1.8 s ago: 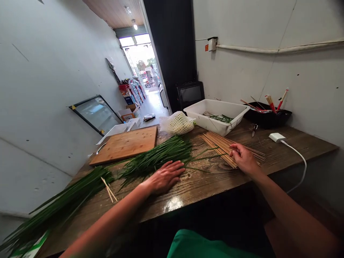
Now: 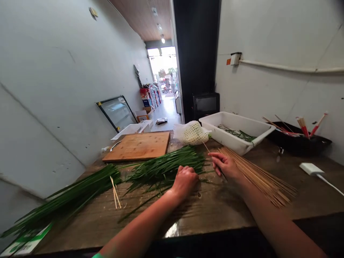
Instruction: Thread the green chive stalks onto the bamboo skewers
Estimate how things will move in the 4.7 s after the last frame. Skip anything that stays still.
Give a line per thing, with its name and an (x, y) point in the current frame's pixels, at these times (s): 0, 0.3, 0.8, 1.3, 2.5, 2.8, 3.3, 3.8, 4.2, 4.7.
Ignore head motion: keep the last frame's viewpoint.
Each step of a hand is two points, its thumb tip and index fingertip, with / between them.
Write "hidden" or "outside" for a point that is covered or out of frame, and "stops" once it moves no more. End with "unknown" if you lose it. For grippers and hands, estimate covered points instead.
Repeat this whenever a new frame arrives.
bamboo skewer: (214, 161) (206, 154) (193, 164) (196, 160) (194, 171) (193, 163) (193, 161) stops
green chive stalks: (198, 179) (197, 179) (183, 170) (187, 169) (185, 163) (187, 167) (178, 188) (179, 197) stops
left hand: (199, 178)/(197, 181) (195, 169)/(197, 168) (185, 156)/(185, 156) (188, 157)/(188, 157) (184, 153)/(183, 155) (191, 157)/(189, 159) (184, 154)/(183, 155) (184, 155)/(183, 157) (186, 157)/(185, 158) (187, 158)/(186, 159)
right hand: (210, 157)/(208, 158) (206, 157)/(203, 160) (201, 165)/(196, 163) (204, 166)/(196, 159) (197, 182)/(196, 187) (194, 173)/(200, 174) (203, 164)/(195, 161) (204, 167)/(195, 162) stops

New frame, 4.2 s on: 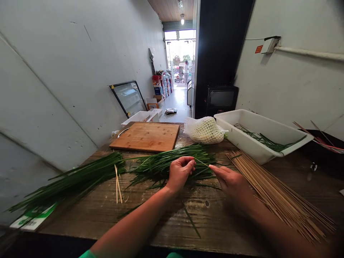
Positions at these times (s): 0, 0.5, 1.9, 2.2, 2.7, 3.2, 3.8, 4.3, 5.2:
bamboo skewer: (206, 166) (206, 166) (211, 168) (212, 167) (212, 166) (212, 166) (215, 162) (216, 160) (215, 164)
green chive stalks: (184, 205) (184, 205) (210, 194) (210, 196) (210, 196) (212, 195) (209, 199) stops
left hand: (197, 161)/(195, 160) (198, 162)/(197, 161) (200, 163)/(202, 157) (201, 158)/(202, 159) (200, 159)/(200, 157) (201, 160)/(201, 157) (201, 166)/(203, 166) (200, 164)/(199, 168) (200, 156)/(201, 155)
right hand: (217, 174)/(207, 166) (217, 175)/(208, 167) (215, 171)/(213, 174) (216, 170)/(213, 172) (216, 170)/(213, 173) (217, 171)/(213, 173) (219, 166)/(216, 168) (220, 164)/(217, 168) (219, 167)/(216, 171)

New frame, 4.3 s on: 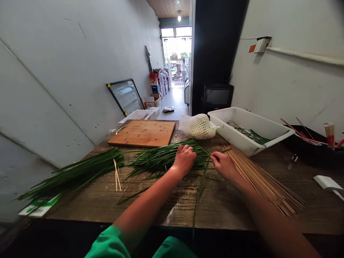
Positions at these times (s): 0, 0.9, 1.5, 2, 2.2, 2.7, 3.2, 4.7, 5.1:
bamboo skewer: (207, 153) (206, 157) (205, 156) (205, 158) (205, 157) (205, 157) (204, 158) (219, 145) (210, 152)
green chive stalks: (201, 186) (199, 186) (199, 185) (199, 186) (200, 186) (199, 186) (200, 186) (211, 172) (205, 177)
left hand: (193, 157)/(193, 161) (193, 150)/(194, 149) (193, 151)/(195, 150) (191, 151)/(194, 150) (191, 151)/(195, 150) (192, 151)/(194, 151) (192, 151)/(194, 151) (199, 162)/(198, 160) (198, 162)/(197, 161)
right hand: (211, 157)/(209, 160) (210, 159)/(207, 163) (209, 160)/(207, 163) (208, 161)/(205, 164) (209, 160)/(206, 163) (208, 161)/(205, 163) (208, 161)/(205, 164) (221, 149)/(218, 150) (213, 155)/(211, 157)

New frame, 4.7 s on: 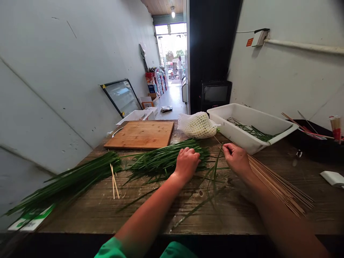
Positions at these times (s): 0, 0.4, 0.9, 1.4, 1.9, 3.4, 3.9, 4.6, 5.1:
bamboo skewer: (221, 144) (212, 151) (208, 154) (207, 156) (207, 157) (210, 153) (241, 133) (218, 152) (210, 155)
green chive stalks: (213, 172) (207, 178) (205, 178) (204, 179) (204, 179) (204, 177) (214, 161) (209, 177) (202, 182)
left hand: (201, 162)/(199, 160) (199, 163)/(198, 162) (195, 150)/(197, 153) (194, 150)/(197, 152) (194, 151)/(197, 151) (202, 158)/(206, 153) (199, 162)/(200, 163) (201, 161)/(202, 162) (195, 150)/(197, 152)
right hand: (223, 148)/(220, 149) (215, 154)/(212, 156) (212, 157)/(209, 160) (211, 159)/(208, 162) (211, 159)/(208, 162) (213, 156)/(210, 159) (241, 137)/(239, 138) (217, 153)/(220, 159) (212, 158)/(213, 163)

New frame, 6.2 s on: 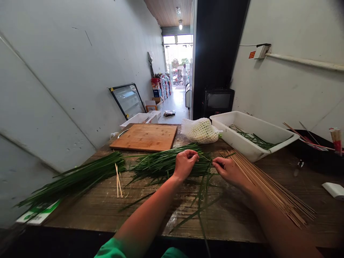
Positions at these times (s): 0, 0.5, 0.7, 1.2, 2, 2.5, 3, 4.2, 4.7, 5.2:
left hand: (198, 155)/(198, 155) (204, 160)/(206, 161) (198, 159)/(199, 160) (202, 163)/(203, 163) (196, 153)/(199, 154) (197, 153)/(200, 157) (197, 154)/(200, 157) (201, 158)/(204, 159) (197, 159)/(196, 159) (194, 160)/(195, 159)

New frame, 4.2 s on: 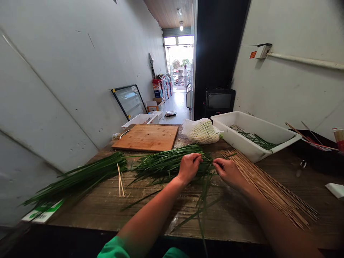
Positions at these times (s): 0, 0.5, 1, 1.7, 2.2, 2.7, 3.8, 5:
left hand: (202, 158)/(205, 160) (198, 159)/(197, 159) (195, 160)/(196, 160) (199, 155)/(201, 154) (198, 154)/(201, 156) (207, 162)/(210, 161) (199, 154)/(201, 153) (200, 153)/(202, 155)

